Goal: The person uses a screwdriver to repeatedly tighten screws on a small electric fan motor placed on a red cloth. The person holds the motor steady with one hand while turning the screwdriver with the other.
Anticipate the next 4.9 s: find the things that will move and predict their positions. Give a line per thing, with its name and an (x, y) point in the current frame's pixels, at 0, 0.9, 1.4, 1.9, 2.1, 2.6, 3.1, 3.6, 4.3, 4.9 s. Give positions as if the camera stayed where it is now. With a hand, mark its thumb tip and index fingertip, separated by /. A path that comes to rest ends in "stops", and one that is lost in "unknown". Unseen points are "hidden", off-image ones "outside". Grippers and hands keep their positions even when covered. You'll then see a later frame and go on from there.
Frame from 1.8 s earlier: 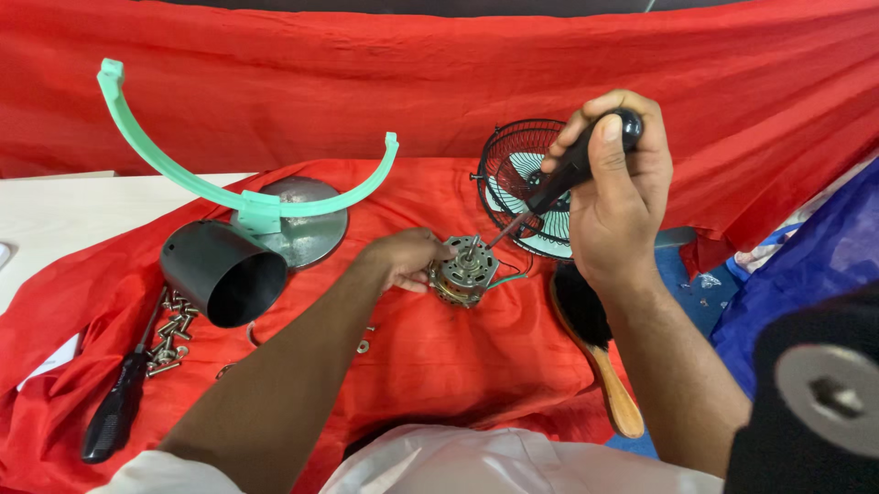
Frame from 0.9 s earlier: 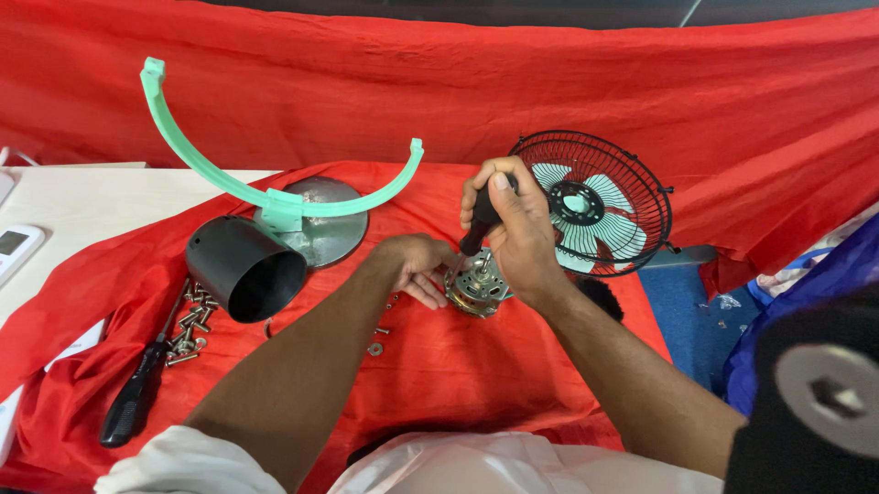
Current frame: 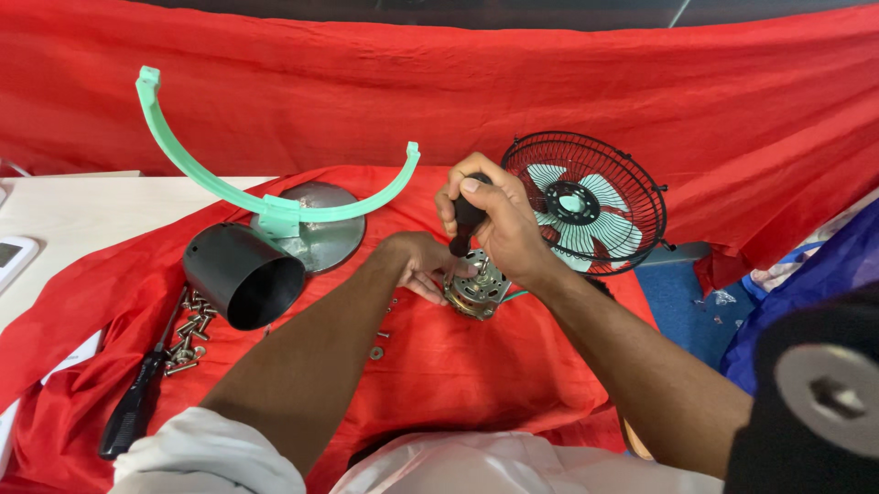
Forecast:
black-handled screwdriver: (463, 233) (463, 245) (465, 249) (462, 233) (463, 235) (450, 226) (451, 238) (453, 241) (458, 250) (472, 253)
left hand: (475, 273)/(462, 278) (468, 254)/(469, 266) (471, 259)/(474, 269) (475, 283)/(459, 279) (482, 279)/(456, 286) (478, 269)/(462, 278) (470, 281)/(453, 279) (463, 284)/(445, 280) (462, 283)/(444, 286) (465, 273)/(452, 284)
right hand: (470, 181)/(454, 192) (463, 189)/(455, 219) (462, 204)/(460, 232) (456, 178)/(459, 178) (445, 214)/(454, 179) (421, 231)/(429, 191) (433, 230)/(431, 192) (433, 218)/(435, 192) (458, 224)/(451, 194) (482, 214)/(464, 189)

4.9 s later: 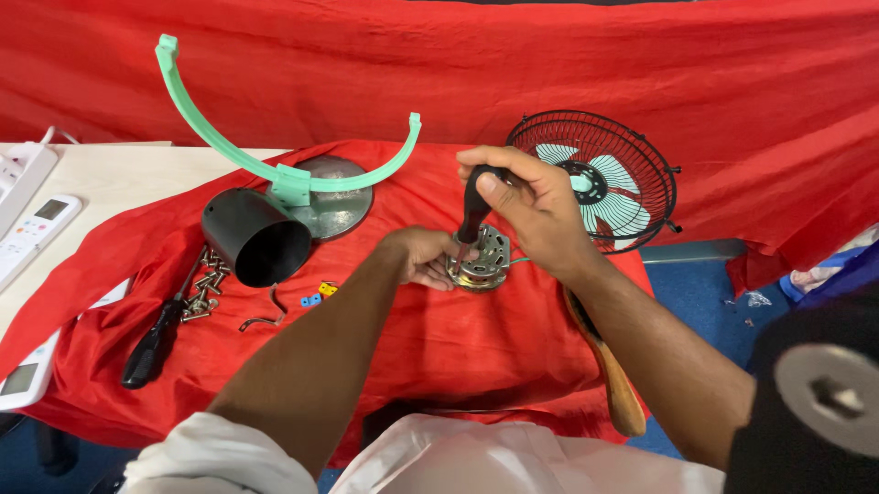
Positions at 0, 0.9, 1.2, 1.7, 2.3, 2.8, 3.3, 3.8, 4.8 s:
black-handled screwdriver: (471, 224) (529, 228) (528, 230) (528, 232) (521, 232) (521, 232) (525, 232) (528, 231) (521, 233)
small metal fan motor: (479, 259) (518, 254) (519, 257) (518, 258) stops
left hand: (477, 254)/(465, 265) (517, 252)/(505, 265) (524, 252)/(502, 263) (521, 256)/(502, 265) (524, 258)/(500, 269) stops
right hand: (481, 185)/(465, 160) (551, 190)/(545, 167) (554, 191)/(544, 166) (549, 191)/(543, 171) (534, 197)/(531, 175) (532, 199)/(532, 166) (549, 192)/(535, 174) (562, 191)/(542, 163) (529, 193)/(526, 171)

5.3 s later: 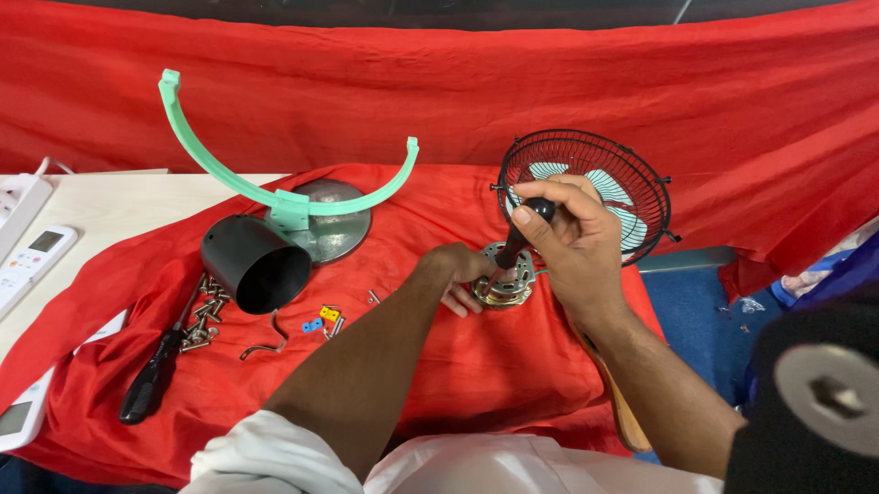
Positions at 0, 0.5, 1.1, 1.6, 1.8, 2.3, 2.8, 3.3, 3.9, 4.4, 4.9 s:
right hand: (518, 215)/(520, 191) (541, 210)/(529, 189) (535, 214)/(526, 191) (549, 209)/(528, 188) (520, 219)/(520, 192) (523, 222)/(527, 187) (533, 216)/(519, 193) (532, 209)/(520, 185) (525, 203)/(526, 169) (519, 202)/(521, 174) (508, 203)/(513, 177)

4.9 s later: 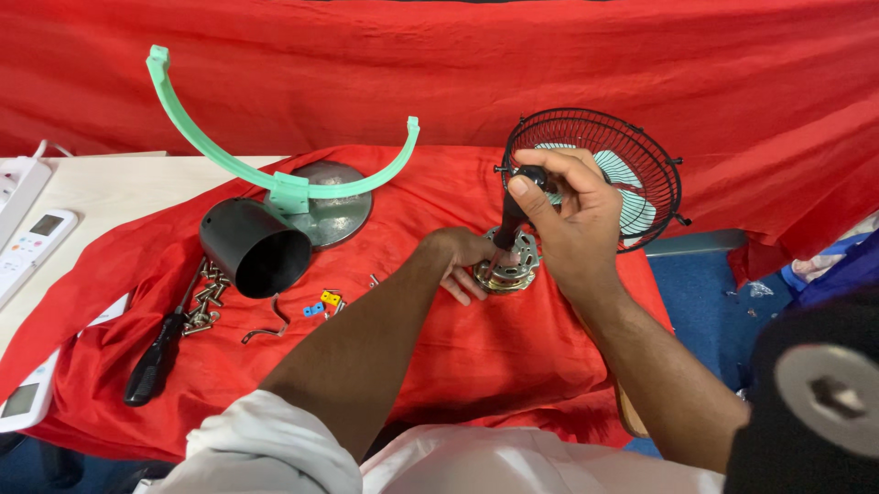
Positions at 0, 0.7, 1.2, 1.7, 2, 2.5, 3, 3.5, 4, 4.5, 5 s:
right hand: (515, 184)/(521, 156) (542, 191)/(528, 168) (535, 193)/(522, 171) (525, 194)/(519, 176) (538, 190)/(520, 168) (538, 186)/(523, 170) (528, 190)/(519, 170) (520, 188)/(515, 164) (522, 189)/(522, 163) stops

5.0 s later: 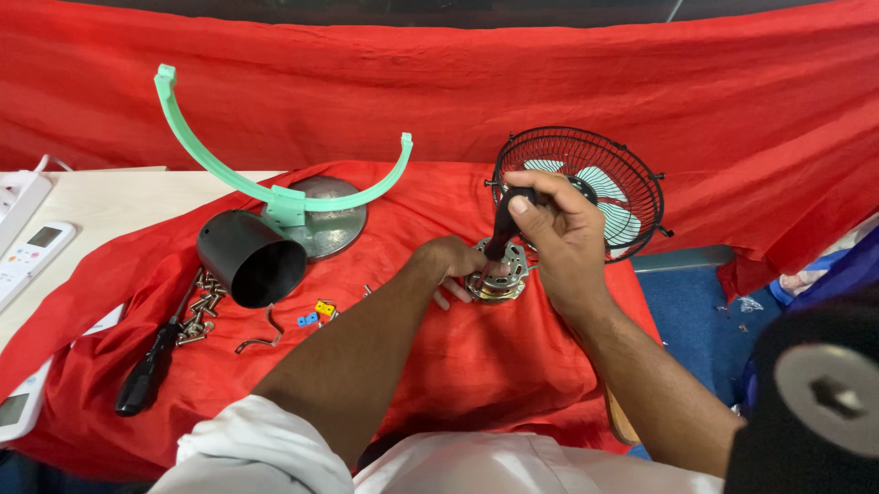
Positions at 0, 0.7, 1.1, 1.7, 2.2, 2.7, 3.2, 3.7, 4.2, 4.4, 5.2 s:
right hand: (515, 203)/(510, 178) (510, 214)/(509, 181) (509, 212)/(507, 181) (503, 211)/(508, 172) (505, 211)/(513, 172) (499, 211)/(511, 176) (502, 207)/(508, 176) (503, 210)/(514, 171) (512, 205)/(516, 169) (500, 209)/(513, 167) (519, 211)/(525, 162)

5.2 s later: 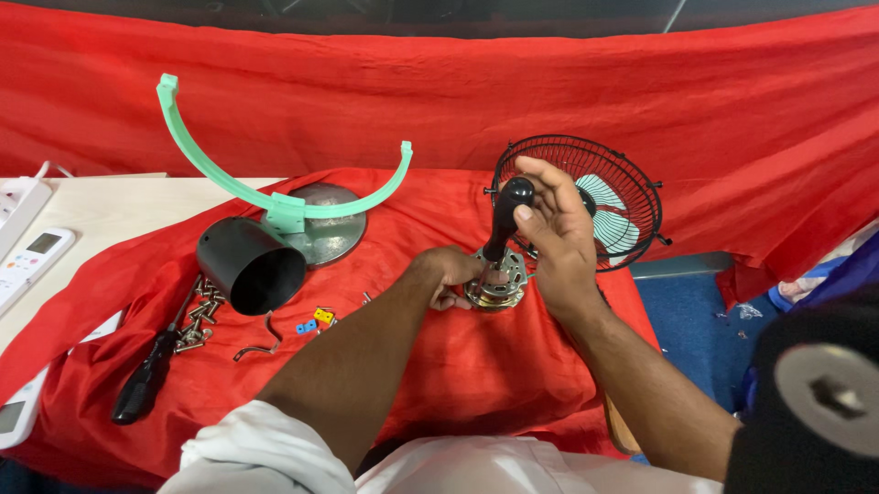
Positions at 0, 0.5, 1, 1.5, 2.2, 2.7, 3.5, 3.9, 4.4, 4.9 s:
right hand: (518, 213)/(523, 163) (503, 218)/(508, 171) (499, 214)/(501, 174) (504, 211)/(517, 170) (524, 214)/(515, 183) (522, 212)/(528, 167) (498, 211)/(512, 158) (519, 201)/(511, 170) (513, 205)/(503, 172) (509, 211)/(502, 173)

